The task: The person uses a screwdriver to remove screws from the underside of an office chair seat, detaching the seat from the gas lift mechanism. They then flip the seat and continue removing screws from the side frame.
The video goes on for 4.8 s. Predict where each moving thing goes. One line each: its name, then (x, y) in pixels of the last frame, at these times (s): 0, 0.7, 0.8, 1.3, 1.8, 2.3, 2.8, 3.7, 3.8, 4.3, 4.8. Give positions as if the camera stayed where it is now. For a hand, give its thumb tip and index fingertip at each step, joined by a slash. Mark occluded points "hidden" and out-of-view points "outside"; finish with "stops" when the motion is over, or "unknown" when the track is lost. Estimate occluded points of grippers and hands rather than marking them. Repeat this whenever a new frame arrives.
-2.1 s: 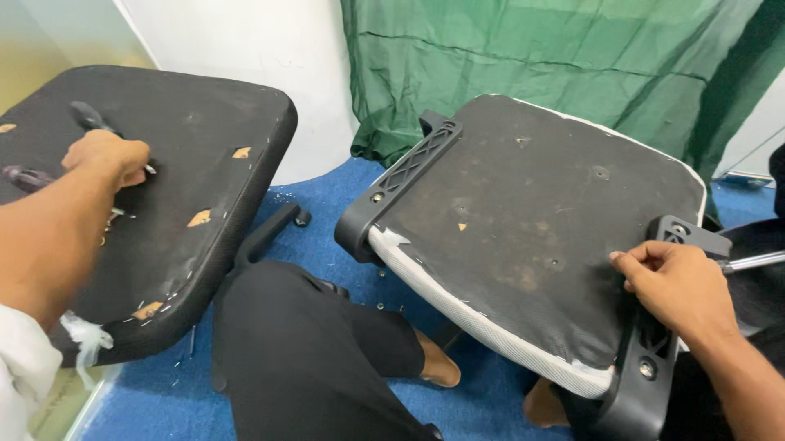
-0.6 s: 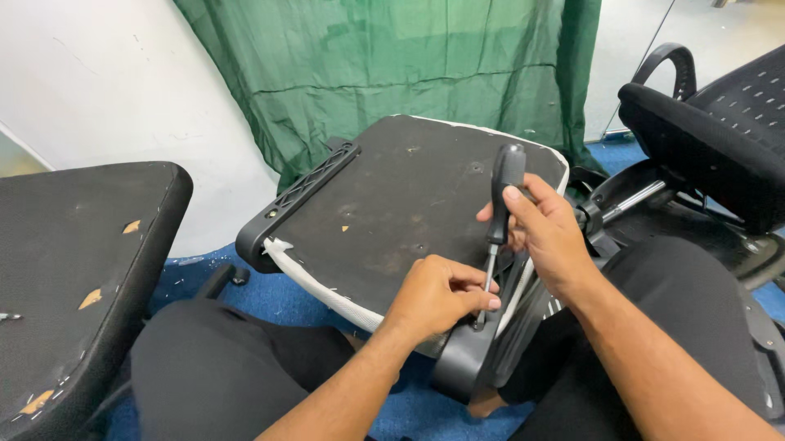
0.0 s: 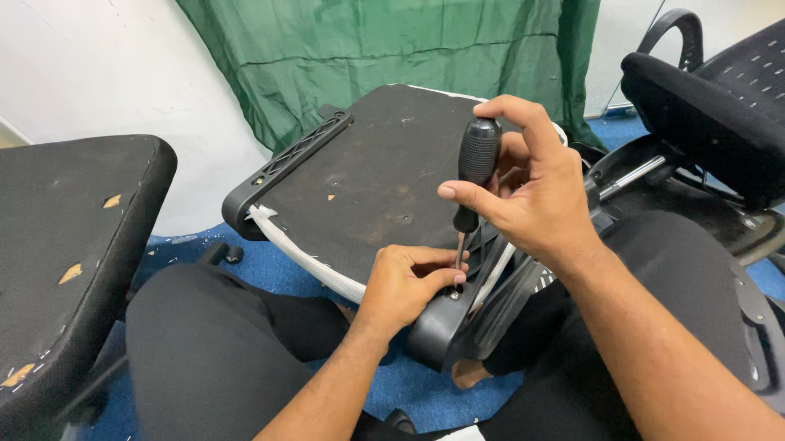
black-handled screwdriver: (469, 202) (470, 214) (470, 214) (472, 222) (480, 230) (475, 234) (471, 240) (484, 236) (489, 238) (493, 244) (514, 233)
left hand: (460, 276)/(463, 258) (461, 283)/(464, 264) (460, 283)/(465, 265) (457, 291)/(466, 270) (460, 307)/(459, 268) (470, 322)/(469, 267) (469, 320)/(469, 275) (473, 313)/(458, 267) (476, 307)/(460, 276) (472, 303)/(464, 288) (476, 303)/(469, 284)
right hand: (443, 189)/(479, 114) (474, 192)/(486, 125) (468, 198)/(469, 113) (471, 212)/(469, 138) (484, 228)/(492, 156) (470, 231)/(487, 156) (469, 244)/(478, 170) (490, 241)/(493, 165) (503, 242)/(502, 169) (514, 254)/(504, 193) (545, 237)/(536, 172)

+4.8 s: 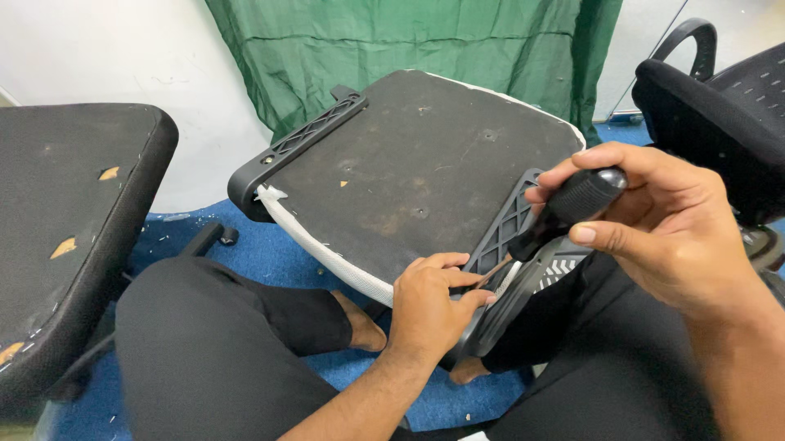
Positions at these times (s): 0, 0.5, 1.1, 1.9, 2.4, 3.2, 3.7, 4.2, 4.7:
black-handled screwdriver: (546, 228) (558, 233) (550, 231) (538, 225) (531, 233) (529, 227) (509, 241) (516, 252) (522, 241)
left hand: (489, 298)/(482, 278) (500, 323)/(479, 269) (477, 326)/(479, 285) stops
right hand: (578, 234)/(575, 165) (609, 238)/(612, 172) (592, 235)/(591, 172) (534, 223)/(566, 143) (530, 239)/(548, 168) (548, 223)/(558, 147) (541, 247)/(520, 202) (560, 272)/(555, 243) (566, 257)/(570, 221)

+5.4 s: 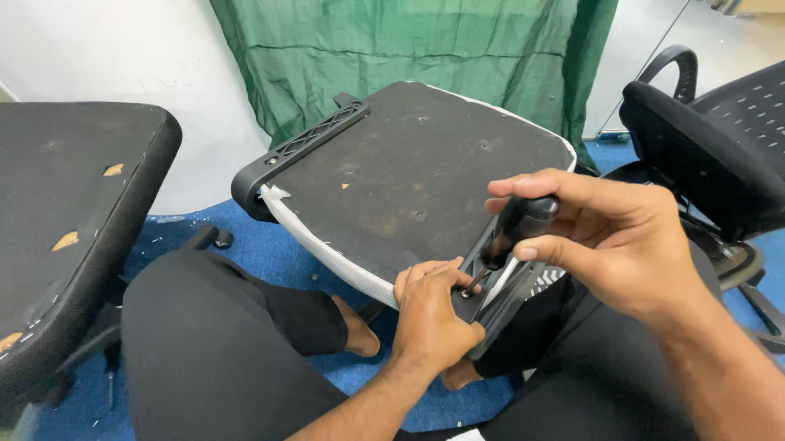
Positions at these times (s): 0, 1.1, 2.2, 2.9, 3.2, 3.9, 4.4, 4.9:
black-handled screwdriver: (507, 240) (520, 230) (517, 233) (535, 227) (541, 223) (510, 230) (514, 220) (524, 214)
left hand: (470, 324)/(471, 296) (473, 326)/(471, 283) (471, 326)/(462, 269) (430, 289)/(352, 297) (450, 297)/(442, 296) (450, 296)/(446, 299) (448, 293)/(444, 296) (444, 293)/(441, 295)
right hand: (522, 249)/(508, 189) (527, 235)/(542, 161) (524, 236)/(524, 175) (535, 214)/(554, 144) (546, 217)/(561, 135) (509, 238)/(505, 173) (505, 217)/(527, 137) (525, 210)/(543, 138)

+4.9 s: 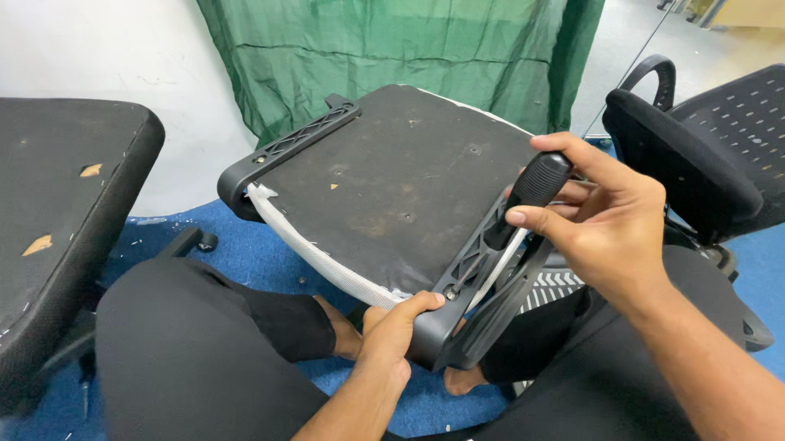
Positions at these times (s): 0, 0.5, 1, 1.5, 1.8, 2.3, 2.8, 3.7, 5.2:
black-handled screwdriver: (513, 218) (488, 238) (497, 230) (495, 235) (496, 223) (499, 223) (489, 231) (493, 223) (484, 234)
right hand: (513, 214)/(531, 143) (503, 246)/(486, 172) (513, 240)/(500, 161) (515, 241)/(493, 178) (508, 223)/(500, 150) (519, 225)/(501, 146) (494, 234)/(489, 159) (490, 221)/(509, 141) (475, 235)/(494, 163)

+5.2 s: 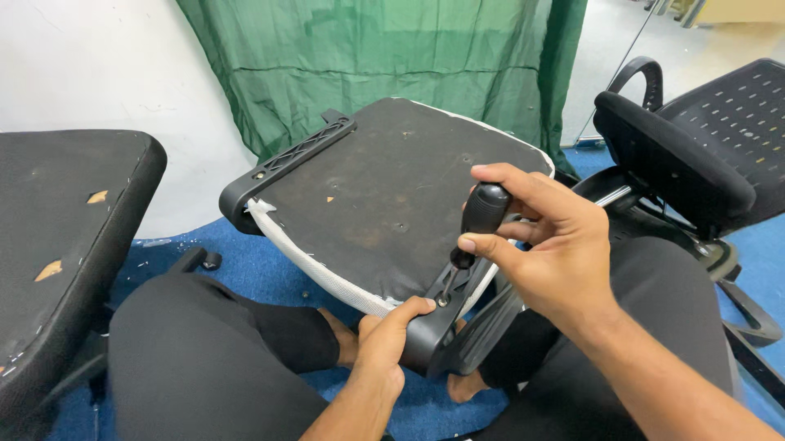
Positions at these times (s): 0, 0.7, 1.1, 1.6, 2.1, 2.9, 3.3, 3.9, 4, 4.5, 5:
black-handled screwdriver: (472, 240) (469, 238) (468, 232) (463, 239) (463, 235) (457, 237) (486, 235) (474, 252) (469, 251) (471, 231) (481, 233)
right hand: (464, 242)/(478, 172) (472, 247)/(463, 174) (459, 240)/(472, 161) (472, 250)/(446, 189) (462, 235)/(449, 177) (455, 232)/(445, 179) (488, 241)/(505, 186) (503, 180)/(499, 229) (491, 191)/(506, 247) (463, 212)/(479, 164) (502, 213)/(480, 163)

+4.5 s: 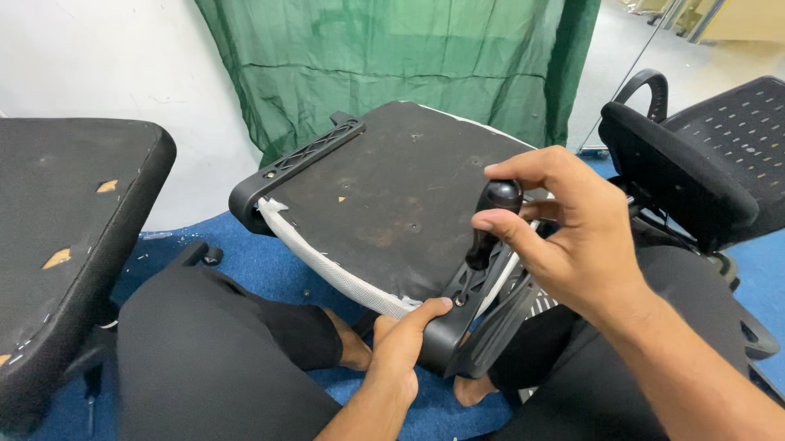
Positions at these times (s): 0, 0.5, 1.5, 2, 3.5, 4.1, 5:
black-handled screwdriver: (487, 239) (496, 241) (499, 232) (495, 236) (486, 229) (491, 227) (512, 218)
left hand: (444, 302)/(442, 308) (441, 302)/(435, 310) (439, 302)/(437, 311) (439, 302)/(440, 309) (501, 252)/(473, 210) (496, 251)/(457, 208) (520, 249)/(501, 200)
right hand: (479, 219)/(497, 172) (518, 222)/(498, 171) (505, 203)/(510, 163) (509, 204)/(504, 165) (499, 202)/(490, 173) (492, 201)/(492, 155) (525, 195)/(515, 154)

